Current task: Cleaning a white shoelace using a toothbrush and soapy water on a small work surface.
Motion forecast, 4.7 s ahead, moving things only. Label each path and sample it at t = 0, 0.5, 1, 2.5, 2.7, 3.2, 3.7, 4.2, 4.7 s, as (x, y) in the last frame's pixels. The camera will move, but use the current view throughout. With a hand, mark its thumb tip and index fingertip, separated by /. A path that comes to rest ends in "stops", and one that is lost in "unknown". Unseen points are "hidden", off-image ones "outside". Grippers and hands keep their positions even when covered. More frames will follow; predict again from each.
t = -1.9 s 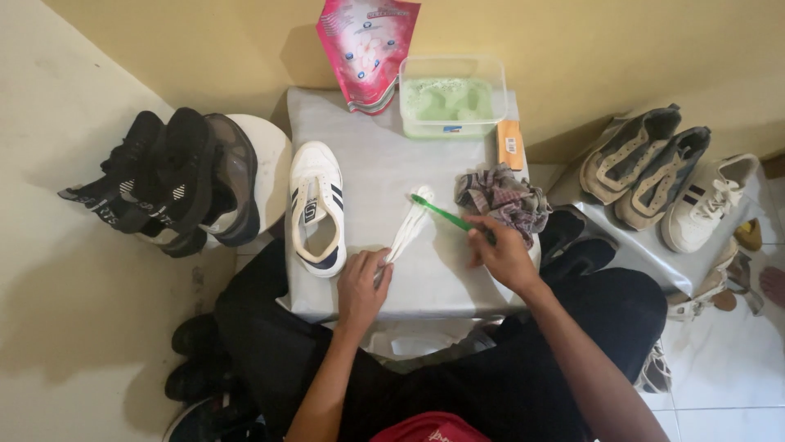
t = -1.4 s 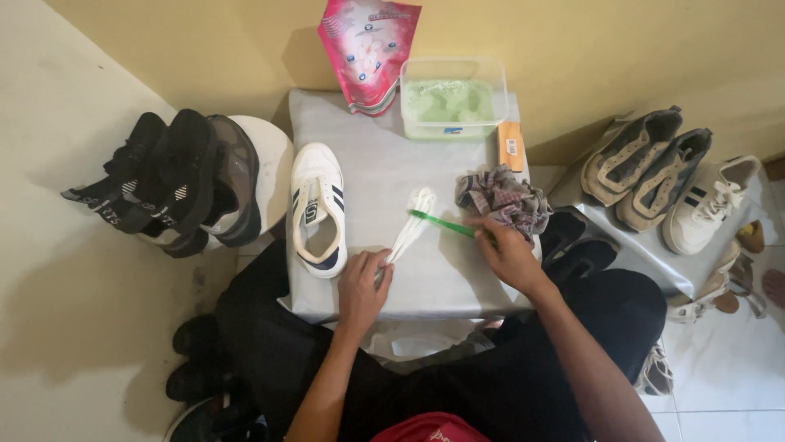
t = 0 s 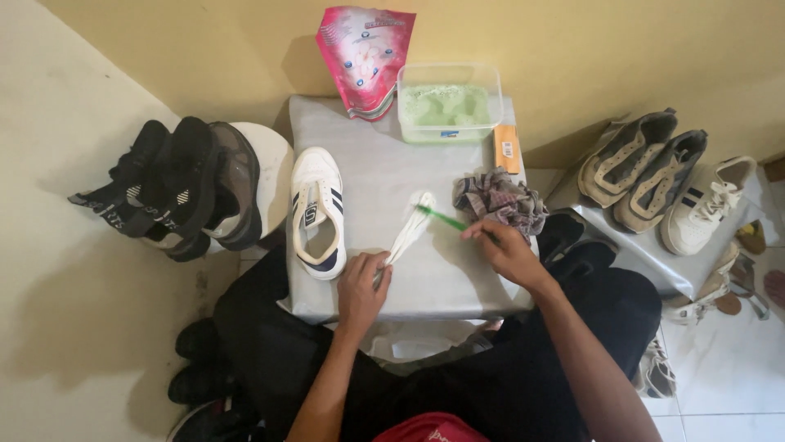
right hand: (478, 236)/(463, 235) (484, 237)/(470, 236) (482, 240)/(471, 241) (482, 248)/(475, 251) (483, 245)/(476, 246) (483, 238)/(474, 239) stops

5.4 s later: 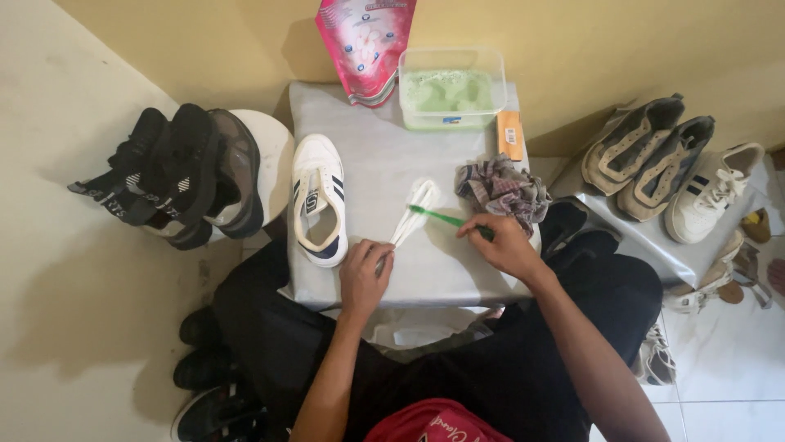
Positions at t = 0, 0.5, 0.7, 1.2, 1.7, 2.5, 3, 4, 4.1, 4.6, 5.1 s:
green toothbrush: (451, 221) (448, 228) (448, 228) (454, 223) (453, 224) (463, 221) (458, 227) (456, 231) (463, 219) (460, 236) (458, 232)
right hand: (471, 236)/(462, 234) (470, 240)/(462, 242) (470, 239)/(462, 242) (475, 237)/(468, 237) (472, 237)/(464, 238) (484, 234)/(477, 234) (478, 235)/(472, 234) (479, 239)/(473, 243) stops

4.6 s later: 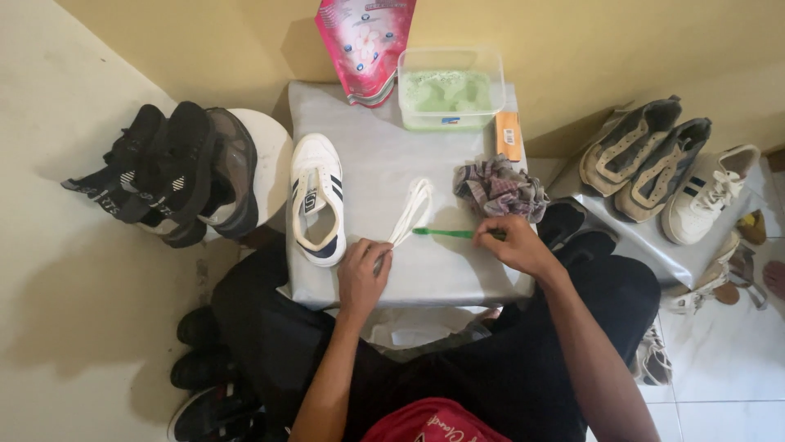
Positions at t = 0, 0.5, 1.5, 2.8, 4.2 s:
green toothbrush: (457, 233) (456, 229) (441, 230) (447, 228) (445, 221)
right hand: (482, 239)/(475, 242) (477, 237)/(471, 240) (463, 242)/(456, 246) (471, 239)/(465, 238) (466, 236)/(461, 233)

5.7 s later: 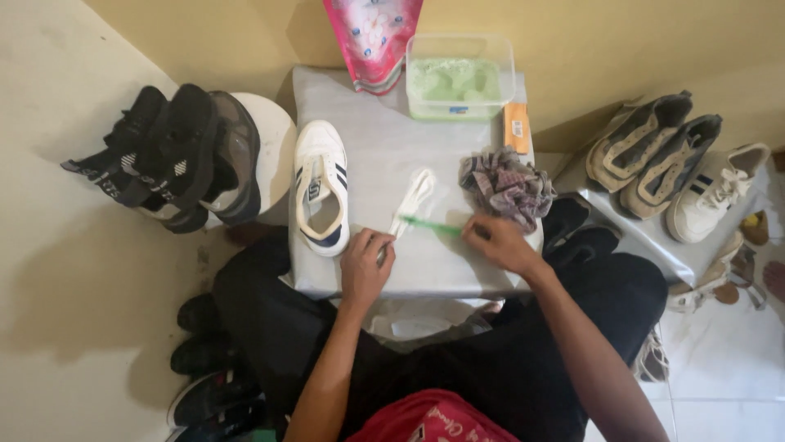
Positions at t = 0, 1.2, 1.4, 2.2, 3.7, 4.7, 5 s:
green toothbrush: (444, 228) (453, 217) (442, 229) (444, 237) (449, 203) (465, 204) (466, 203)
right hand: (465, 238)/(466, 234) (471, 232)/(474, 227) (464, 239)/(462, 233) (463, 239)/(463, 242) (468, 216)/(468, 219) (484, 216)/(485, 217) (484, 214)/(485, 217)

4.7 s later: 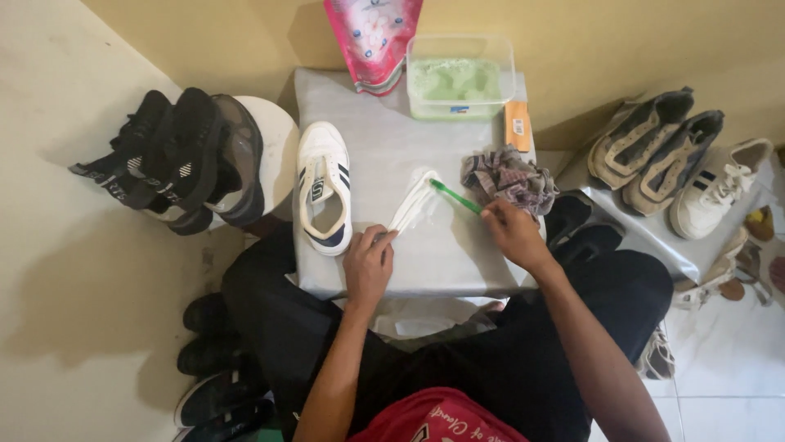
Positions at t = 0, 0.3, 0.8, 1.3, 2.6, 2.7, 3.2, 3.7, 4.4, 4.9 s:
green toothbrush: (466, 203) (467, 202) (455, 210) (459, 203) (454, 207) (445, 221) (450, 214) (457, 210) (451, 206) (445, 216)
left hand: (387, 242)/(396, 234) (388, 242)/(397, 234) (387, 242)/(396, 234) (387, 242)/(397, 233) (399, 232)/(397, 229) stops
right hand: (485, 214)/(486, 216) (485, 212)/(486, 215) (475, 219)/(477, 217) (476, 214)/(477, 214) (474, 222)/(471, 223) (470, 230)/(465, 229) (470, 224)/(471, 221) (478, 221)/(481, 216) (470, 215)/(470, 215) (466, 225)/(467, 223)

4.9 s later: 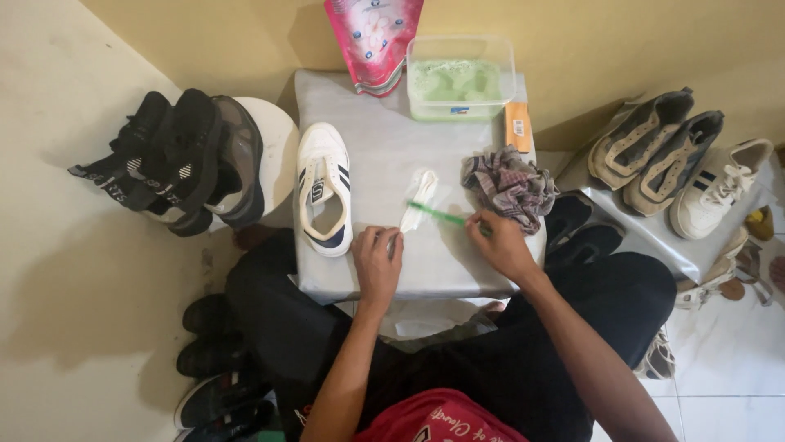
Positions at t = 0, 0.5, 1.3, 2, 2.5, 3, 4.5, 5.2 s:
green toothbrush: (448, 217) (459, 211) (456, 224) (458, 221) (457, 206) (455, 222) (458, 203) (463, 200)
right hand: (468, 227)/(470, 224) (479, 220)/(479, 220) (482, 227)/(480, 229) (483, 225)/(482, 228) (481, 217)/(479, 219) (481, 226)/(481, 226) (478, 221)/(474, 222) (489, 211)/(481, 221)

